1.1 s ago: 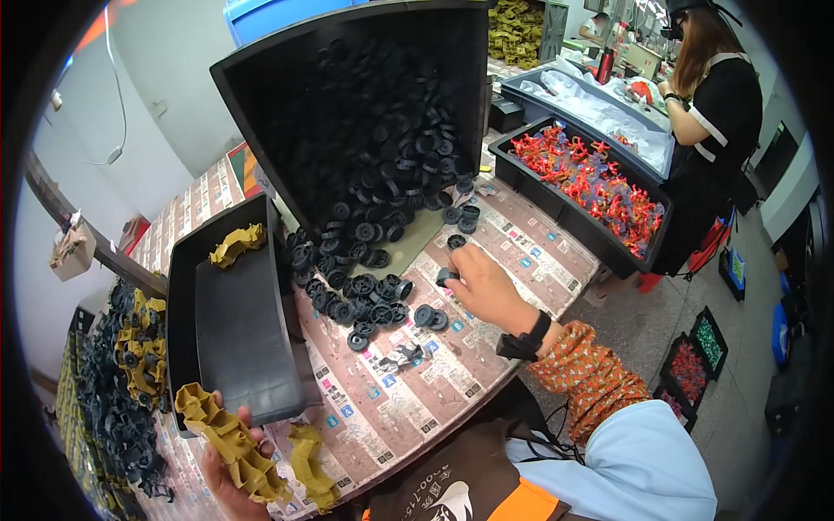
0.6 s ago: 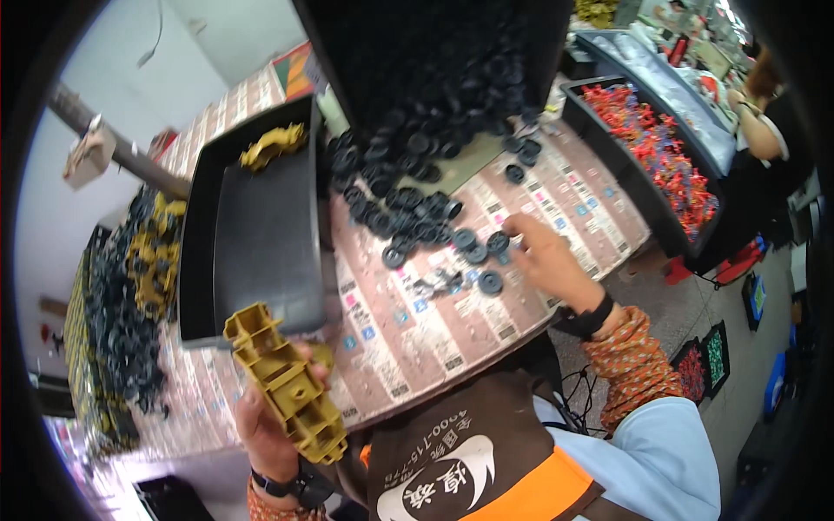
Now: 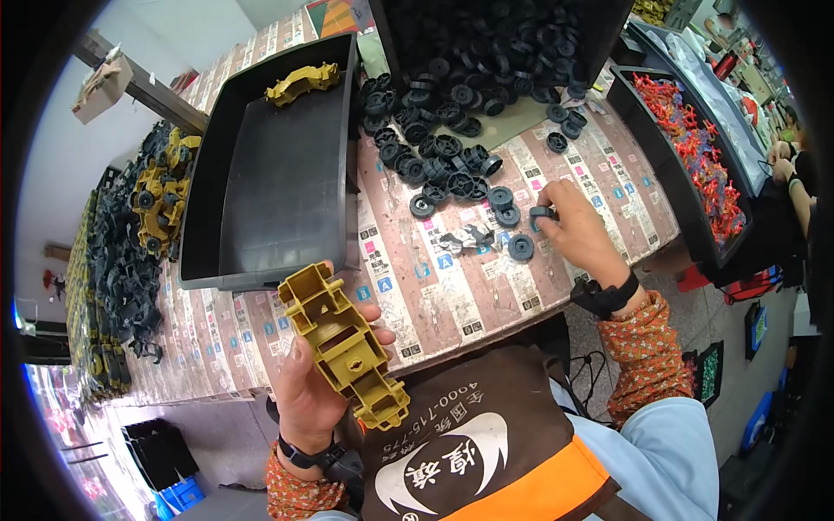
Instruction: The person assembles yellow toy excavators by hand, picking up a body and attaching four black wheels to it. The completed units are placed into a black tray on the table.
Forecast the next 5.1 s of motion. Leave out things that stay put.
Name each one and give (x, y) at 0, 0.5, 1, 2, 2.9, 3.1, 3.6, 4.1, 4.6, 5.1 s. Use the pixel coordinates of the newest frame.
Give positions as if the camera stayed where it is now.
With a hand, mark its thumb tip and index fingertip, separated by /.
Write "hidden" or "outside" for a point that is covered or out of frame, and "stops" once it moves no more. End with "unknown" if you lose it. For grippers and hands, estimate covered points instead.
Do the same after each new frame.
yellow toy excavator body: (343, 346) (366, 350) (386, 353) (399, 311) (385, 340) (389, 341) (390, 340) (413, 344) (397, 336) (339, 307)
black toy wheel: (541, 218) (548, 222) (444, 285) (420, 277) (400, 294) (407, 295) (410, 298) (412, 292) (414, 286) (326, 255)
black toy wheel: (521, 247) (521, 247) (521, 247) (521, 247) (521, 247) (521, 247) (521, 247) (521, 247) (520, 248) (447, 301)
left hand: (292, 338)/(341, 289) (312, 324)/(363, 291) (339, 320)/(390, 299) (425, 371)/(466, 349) (383, 333)/(383, 310) (391, 335)/(382, 306) (403, 333)/(376, 301) (423, 342)/(393, 308) (409, 330)/(386, 295) (336, 292)/(341, 274)
right hand: (545, 219)/(547, 198) (557, 236)/(551, 208) (455, 296)/(440, 268) (427, 275)/(423, 275) (416, 302)/(393, 278) (421, 300)/(398, 277) (422, 308)/(403, 280) (449, 342)/(416, 290) (528, 256)/(521, 228) (458, 321)/(438, 285)

